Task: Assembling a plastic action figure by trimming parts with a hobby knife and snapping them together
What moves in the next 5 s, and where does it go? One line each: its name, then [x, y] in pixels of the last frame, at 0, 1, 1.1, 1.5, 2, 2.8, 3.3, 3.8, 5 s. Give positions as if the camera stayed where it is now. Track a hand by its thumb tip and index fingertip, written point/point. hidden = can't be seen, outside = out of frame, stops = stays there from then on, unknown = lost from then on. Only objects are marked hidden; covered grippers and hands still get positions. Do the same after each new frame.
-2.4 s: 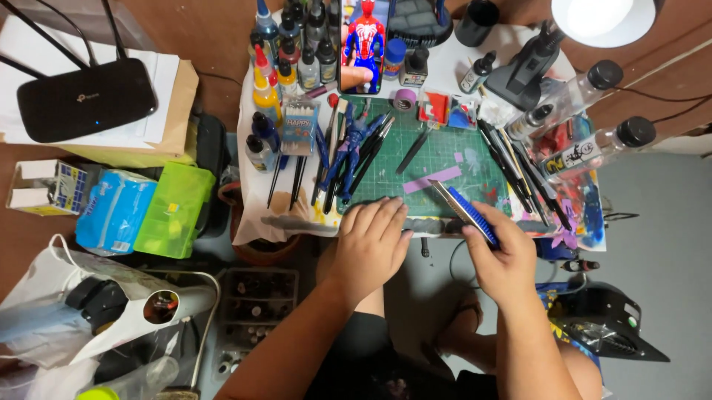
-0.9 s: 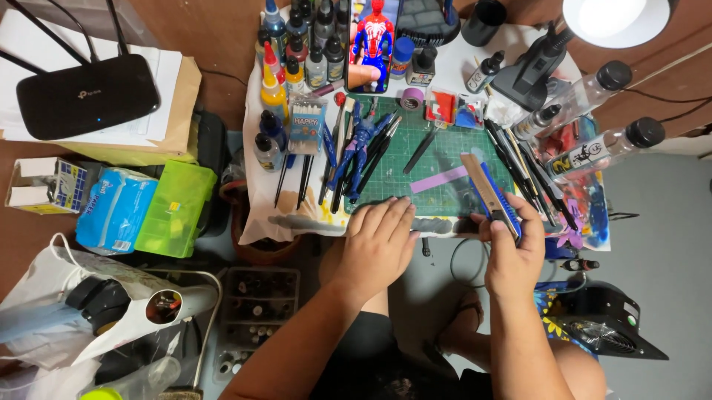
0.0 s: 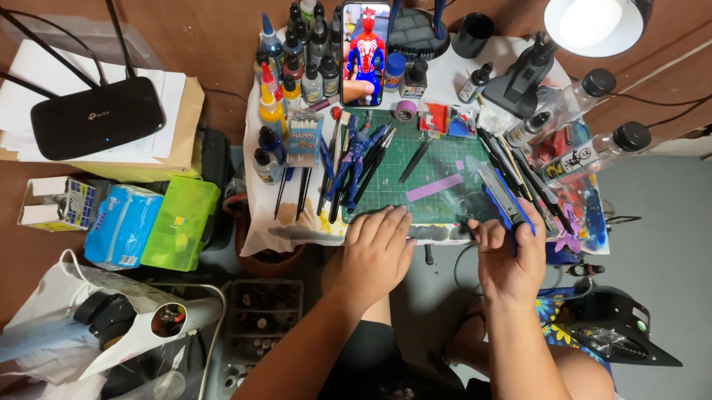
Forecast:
blue utility knife: [503, 198] [539, 196] [545, 195] [539, 208] [489, 183] [439, 181] [439, 181] [444, 179] [479, 166]
right hand: [525, 229]/[526, 202] [554, 226]/[562, 204] [560, 225]/[565, 205] [548, 231]/[542, 220] [486, 190]/[487, 173] [443, 180]/[441, 168] [445, 180]/[443, 168] [450, 178]/[449, 166] [484, 165]/[484, 153]

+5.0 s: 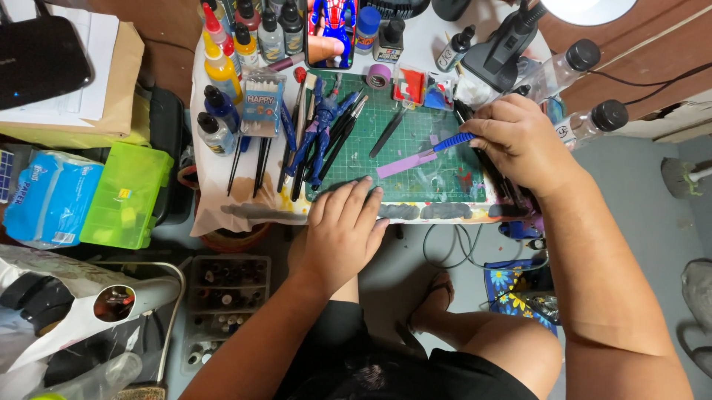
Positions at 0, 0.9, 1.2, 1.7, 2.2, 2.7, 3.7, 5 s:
blue utility knife: [456, 141] [480, 136] [526, 169] [495, 193] [446, 198] [435, 197] [456, 197] [454, 197]
left hand: [391, 219]/[381, 189] [387, 217]/[379, 192] [387, 218]/[378, 193] [386, 223]/[377, 194] [388, 222]/[381, 193] [389, 224]/[380, 193] [406, 210]/[391, 184] [408, 190]/[406, 169]
right hand: [461, 140]/[462, 126] [497, 128]/[493, 120] [527, 188]/[530, 164] [495, 220]/[510, 196] [442, 213]/[450, 190] [434, 212]/[438, 188] [466, 215]/[471, 194] [467, 212]/[468, 194]

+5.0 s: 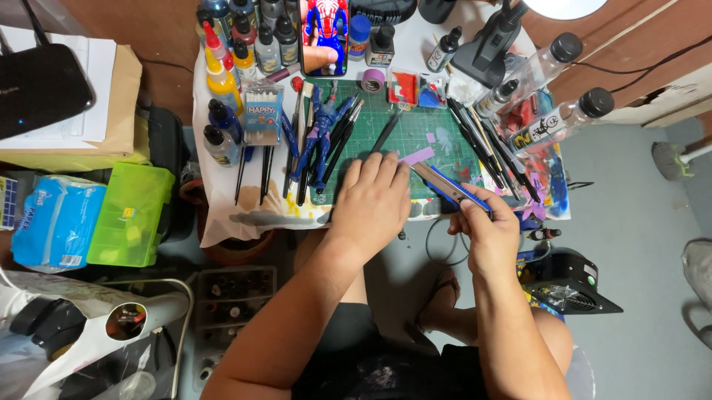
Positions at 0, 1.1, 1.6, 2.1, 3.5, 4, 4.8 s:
blue utility knife: [452, 190] [447, 187] [447, 186] [443, 185] [451, 207] [457, 208] [460, 205]
thin purple tape strip: [412, 161] [412, 161] [402, 161] [397, 164] [393, 192] stops
left hand: [406, 184]/[403, 165] [404, 187]/[406, 164] [401, 186]/[405, 162] [397, 186]/[403, 163] [391, 183]/[403, 181] [359, 172]/[393, 181] [390, 190]/[389, 195]
right hand: [465, 203]/[465, 185] [464, 201]/[462, 183] [463, 201]/[462, 182] [461, 202]/[459, 182] [475, 222]/[465, 194] [480, 225]/[472, 196] [476, 220]/[474, 192]

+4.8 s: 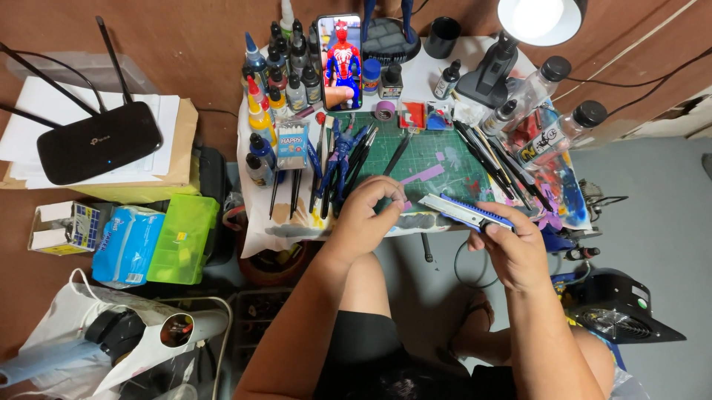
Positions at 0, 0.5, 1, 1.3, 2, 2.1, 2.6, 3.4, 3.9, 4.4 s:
blue utility knife: [466, 213] [483, 179] [479, 178] [476, 177] [476, 167] [476, 167] [478, 169] [479, 177] stops
thin purple tape strip: [405, 204] [411, 195] [410, 198] [411, 199] [410, 197] [410, 198] [412, 200] [448, 248] [461, 256] [492, 255]
left hand: [399, 201]/[399, 206] [390, 189]/[406, 190] [394, 195]/[406, 192] [398, 198]/[407, 195] [396, 197]/[407, 193] [396, 196]/[407, 193] [395, 196]/[408, 195] [429, 238]/[447, 241] [422, 232]/[438, 233] [321, 164]/[325, 161]
right hand: [484, 227]/[480, 202] [492, 196]/[501, 175] [484, 195]/[495, 175] [480, 190]/[493, 175] [480, 184]/[497, 174] [479, 183]/[498, 173] [485, 183]/[504, 172] [453, 245]/[460, 230] [469, 248]/[470, 246] [499, 252]/[503, 252]

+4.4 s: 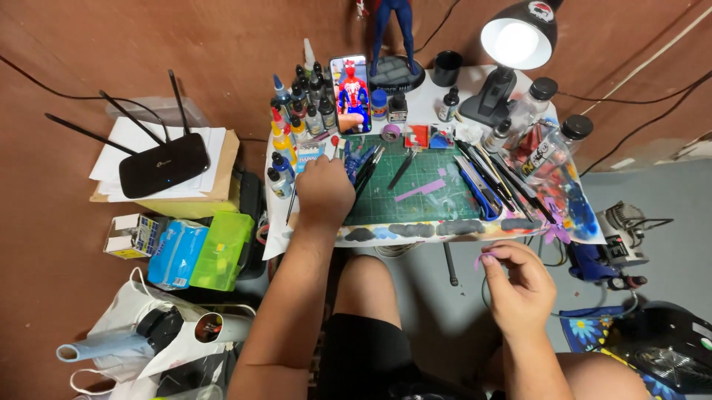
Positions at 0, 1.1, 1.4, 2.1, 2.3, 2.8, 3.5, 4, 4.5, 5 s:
blue action figure: [352, 164] [398, 221] [425, 277] [443, 308] [453, 315] [461, 326] stops
thin purple tape strip: [482, 259] [511, 274] [518, 310] [524, 349] [511, 348] [488, 346] [480, 336] stops
left hand: [333, 179]/[337, 176] [388, 228]/[392, 225] [415, 291]/[424, 279] [435, 325]/[439, 312] [445, 331]/[447, 314] [462, 349]/[461, 324] [460, 348]/[466, 333] stops
right hand: [488, 256]/[491, 255] [508, 276]/[534, 261] [522, 320]/[531, 323] [519, 356]/[566, 330] [508, 352]/[551, 326] [488, 345]/[536, 318] [485, 337]/[529, 308] [488, 336]/[533, 303] stops

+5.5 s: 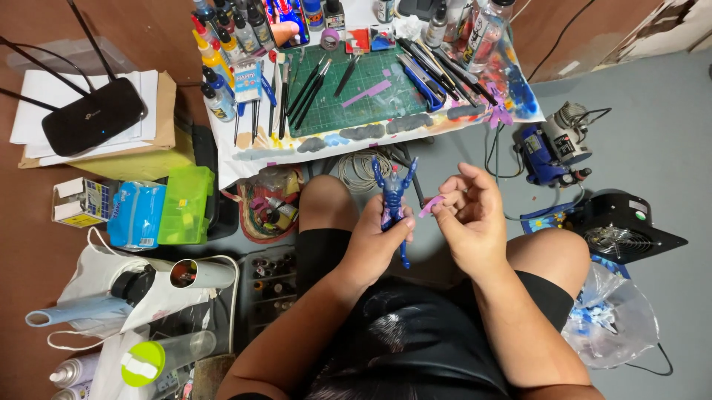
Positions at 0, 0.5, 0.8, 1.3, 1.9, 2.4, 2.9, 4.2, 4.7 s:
blue action figure: [394, 207] [392, 204] [393, 206] [400, 206] [399, 206] [409, 213] [412, 214] stops
thin purple tape strip: [431, 206] [421, 210] [420, 217] [426, 219] [425, 221] [429, 213] stops
left hand: [410, 219]/[404, 203] [414, 221]/[403, 203] [411, 223]/[400, 204] [419, 227]/[409, 205] [417, 226]/[409, 203] [418, 233]/[419, 209] [419, 233]/[424, 215] stops
right hand: [437, 207]/[465, 166] [430, 210]/[449, 173] [453, 207]/[456, 184] [427, 219]/[428, 220] [434, 213]/[433, 220] [432, 212]/[431, 217] [429, 212]/[428, 216] [426, 214]/[427, 218] [432, 208]/[431, 214]

